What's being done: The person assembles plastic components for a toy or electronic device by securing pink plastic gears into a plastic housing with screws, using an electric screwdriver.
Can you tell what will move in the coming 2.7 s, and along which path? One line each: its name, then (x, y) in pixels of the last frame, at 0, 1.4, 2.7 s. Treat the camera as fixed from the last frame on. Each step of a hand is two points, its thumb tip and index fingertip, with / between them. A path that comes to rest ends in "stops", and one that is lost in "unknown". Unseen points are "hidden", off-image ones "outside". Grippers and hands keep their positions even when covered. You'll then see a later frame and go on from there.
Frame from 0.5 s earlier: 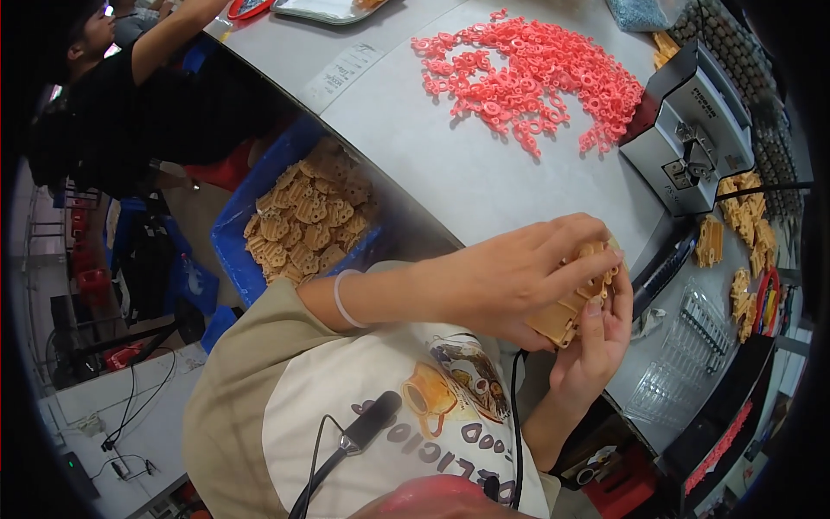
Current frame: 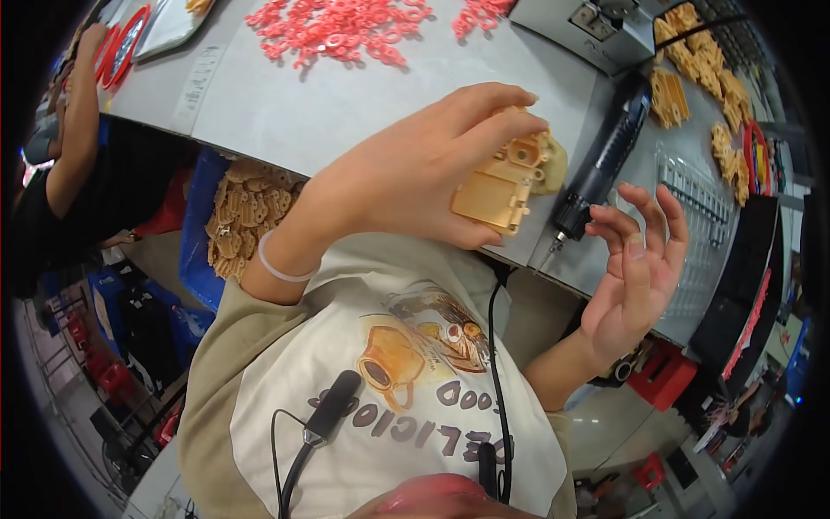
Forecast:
tan plastic housing: (501, 182) (500, 178) (527, 181)
left hand: (485, 217)/(545, 126) (497, 237)/(539, 129) (518, 233)/(547, 132)
right hand: (634, 241)/(659, 184) (712, 232)/(726, 237) (737, 251)/(746, 254)

